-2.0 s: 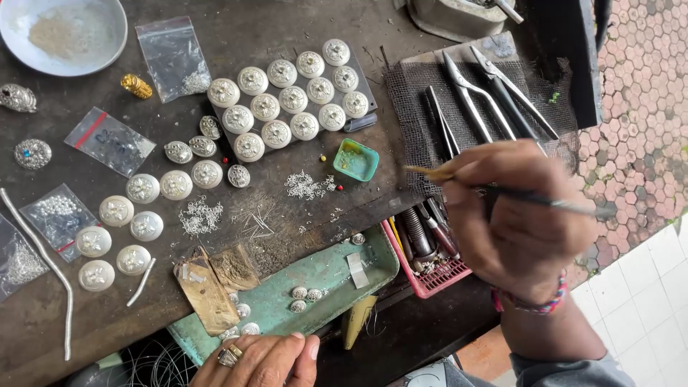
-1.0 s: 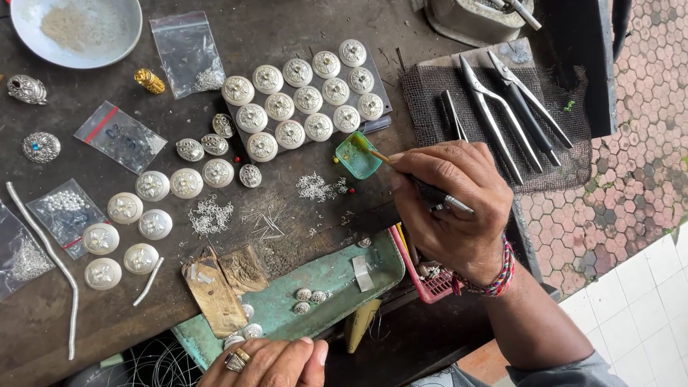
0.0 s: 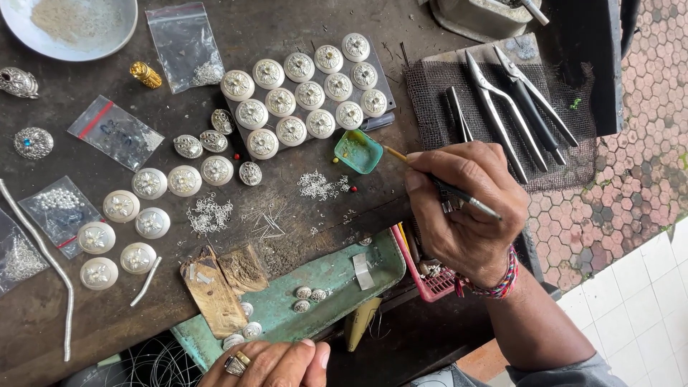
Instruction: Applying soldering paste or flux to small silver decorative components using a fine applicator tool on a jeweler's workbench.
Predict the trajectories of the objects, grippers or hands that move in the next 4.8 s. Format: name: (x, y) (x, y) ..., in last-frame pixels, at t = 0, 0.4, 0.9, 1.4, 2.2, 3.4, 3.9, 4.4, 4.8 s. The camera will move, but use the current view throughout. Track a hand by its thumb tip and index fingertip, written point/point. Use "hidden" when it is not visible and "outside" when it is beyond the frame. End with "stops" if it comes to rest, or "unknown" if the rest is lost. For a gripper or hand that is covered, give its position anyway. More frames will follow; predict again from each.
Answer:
fine applicator brush with wood and black handle: (441, 183) (415, 181) (404, 176) (405, 174) (456, 254) (63, 268) (61, 272) (242, 369) (324, 375)
round ornate silver dome: (153, 223) (153, 223) (153, 223) (153, 223) (153, 223) (143, 225) (141, 227) (254, 295) (267, 296)
left hand: (323, 344)/(308, 344) (323, 344)/(308, 346) (322, 345)/(309, 343) (323, 345)/(308, 344) (306, 383)/outside outside outside outside/(190, 313) (247, 370)/(225, 314)
right hand: (413, 164)/(412, 167) (397, 166)/(391, 167) (386, 163)/(383, 164) (380, 163)/(382, 159) (426, 234)/(431, 227) (59, 286)/(45, 279) (60, 282)/(35, 281) (215, 372)/(208, 368) (299, 374)/(282, 335)

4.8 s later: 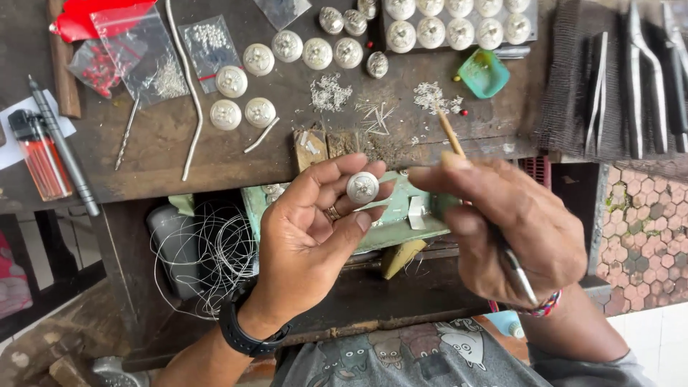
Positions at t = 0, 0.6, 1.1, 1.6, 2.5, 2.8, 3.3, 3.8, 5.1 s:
fine applicator brush with wood and black handle: (487, 210) (430, 247) (426, 249) (424, 252) (427, 248) (427, 251) (431, 251) hidden (604, 126)
round ornate silver dome: (362, 187) (358, 194) (360, 197) (359, 196) (357, 197) (358, 197) (358, 198) (356, 199) (358, 208)
steel tweezers: (597, 94) (597, 94) (597, 94) (597, 94) (597, 94) (597, 94) (597, 94) (597, 94) (596, 160)
left hand: (372, 216)/(362, 165) (366, 208)/(352, 165) (365, 210)/(351, 166) (364, 210)/(351, 167) (368, 213)/(351, 169) (367, 212)/(351, 169) (367, 212)/(351, 169) (372, 213)/(355, 169) (389, 198)/(370, 169)
right hand: (458, 206)/(451, 171) (405, 243)/(401, 233) (401, 249)/(399, 231) (399, 250)/(396, 233) (403, 248)/(397, 241) (400, 252)/(398, 240) (409, 256)/(401, 241) (417, 260)/(411, 244) (605, 134)/(593, 122)

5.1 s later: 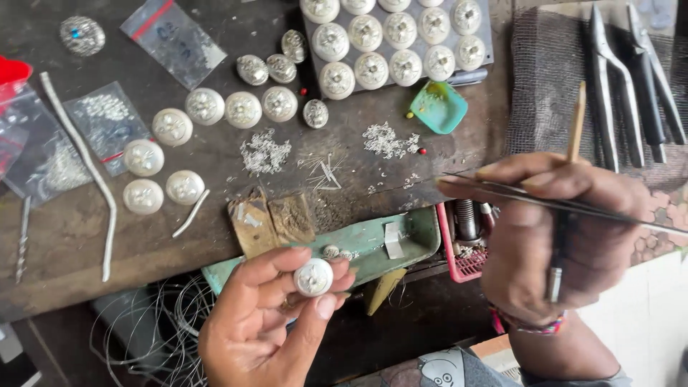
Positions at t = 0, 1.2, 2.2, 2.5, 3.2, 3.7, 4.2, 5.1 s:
fine applicator brush with wood and black handle: (565, 193) (483, 161) (485, 233) (445, 309) (412, 317) (408, 317) (414, 309) (407, 291)
round ornate silver dome: (313, 277) (321, 281) (312, 276) (305, 288) (311, 295) stops
steel tweezers: (564, 204) (485, 170) (499, 257) (452, 354) (417, 360) (411, 357) (417, 346) (407, 303)
left hand: (332, 293)/(307, 259) (338, 295)/(314, 259) (337, 297)/(308, 257) (324, 310)/(299, 273) (330, 315)/(306, 281) (333, 315)/(305, 279) (330, 312)/(305, 278) (326, 318)/(304, 277)
right hand: (567, 203)/(552, 188) (435, 162)/(449, 153) (434, 238)/(454, 230) (395, 332)/(406, 329) (366, 339)/(379, 325) (365, 339)/(378, 318) (374, 329)/(385, 313) (367, 309)/(381, 293)

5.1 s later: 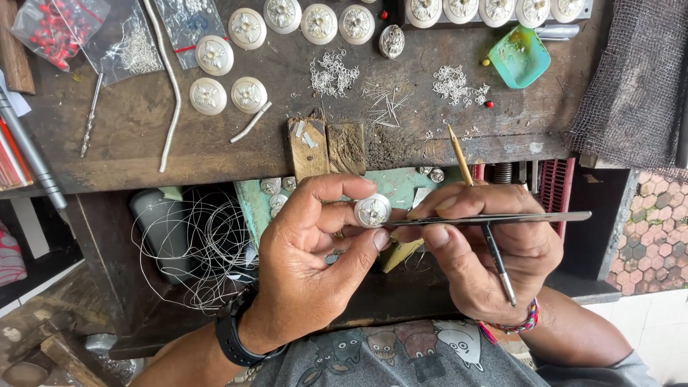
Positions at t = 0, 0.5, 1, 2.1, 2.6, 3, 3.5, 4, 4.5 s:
fine applicator brush with wood and black handle: (480, 215) (479, 214) (478, 213) (478, 236) (478, 234) (530, 232) (570, 131) (459, 84) (433, 70)
round ornate silver dome: (372, 210) (373, 209) (373, 209) (373, 209) (373, 209) (371, 206) (365, 193) (358, 188) (360, 190)
steel tweezers: (487, 219) (484, 217) (483, 217) (479, 259) (480, 258) (530, 253) (553, 146) (452, 102) (430, 86)
left hand: (384, 235)/(369, 192) (384, 236)/(368, 191) (384, 234)/(369, 192) (385, 233)/(371, 195) (387, 234)/(371, 193) (387, 231)/(371, 188) (376, 216)/(364, 176) (368, 205)/(362, 169) (368, 206)/(361, 171)
right hand: (433, 228)/(452, 214) (432, 225)/(451, 212) (431, 224)/(452, 212) (427, 245)/(427, 241) (427, 246)/(430, 240) (477, 239)/(488, 233) (502, 135)/(541, 131) (412, 94)/(422, 83) (398, 74)/(394, 74)

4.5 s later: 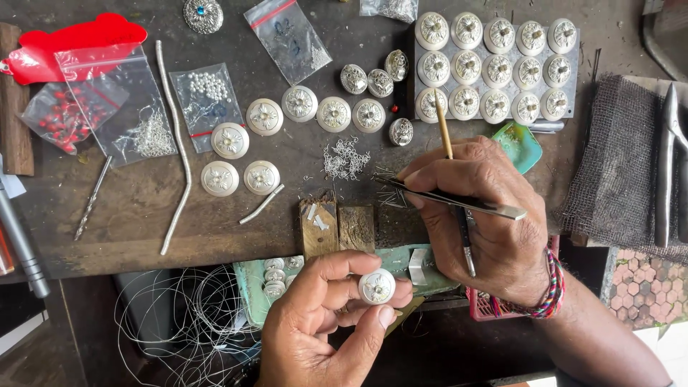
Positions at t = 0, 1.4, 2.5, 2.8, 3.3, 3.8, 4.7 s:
fine applicator brush with wood and black handle: (455, 185) (534, 275) (543, 348) (531, 350) (542, 346) (540, 357) (532, 350)
round ornate silver dome: (376, 286) (366, 291) (390, 317) (392, 315) (399, 318) (409, 319) (408, 317)
steel tweezers: (451, 199) (540, 305) (545, 366) (534, 376) (547, 369) (540, 382) (532, 375)
left hand: (385, 303)/(378, 265) (385, 322)/(365, 271) (408, 345)/(383, 293) (410, 340)/(388, 296) (414, 348)/(395, 296) (416, 347)/(409, 293) (416, 345)/(408, 289)
right hand: (420, 184)/(416, 184) (490, 288)/(498, 284) (494, 364)/(501, 356) (478, 368)/(495, 359) (488, 359)/(498, 357) (489, 374)/(501, 365) (482, 367)/(490, 362)

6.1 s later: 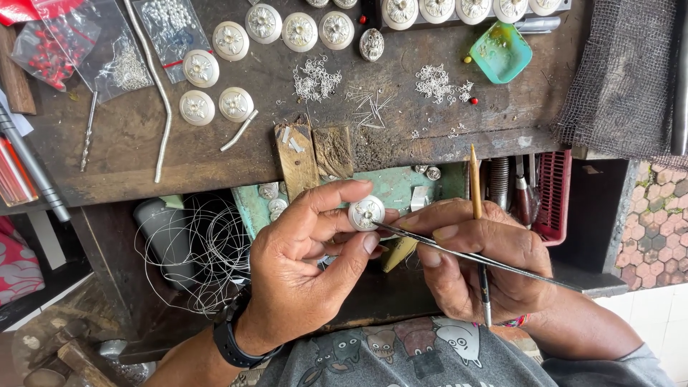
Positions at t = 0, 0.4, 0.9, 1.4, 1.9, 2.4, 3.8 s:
fine applicator brush with wood and black handle: (479, 236) (480, 236) (484, 234) (481, 235) (482, 250) (491, 245) outside
round ornate silver dome: (367, 213) (367, 213) (365, 214) (364, 213) (352, 214) (348, 210) (365, 213)
steel tweezers: (478, 257) (479, 257) (483, 256) (480, 255) (473, 273) (483, 267) (652, 66)
left hand: (374, 236)/(368, 189) (373, 238)/(367, 188) (374, 237)/(364, 189) (375, 238)/(363, 195) (370, 238)/(346, 195) (369, 232)/(339, 190) (384, 232)/(356, 194)
right hand: (433, 254)/(440, 251) (432, 251)/(441, 251) (433, 254)/(448, 247) (431, 252)/(434, 251) (431, 264)/(448, 255) (437, 264)/(458, 250) outside

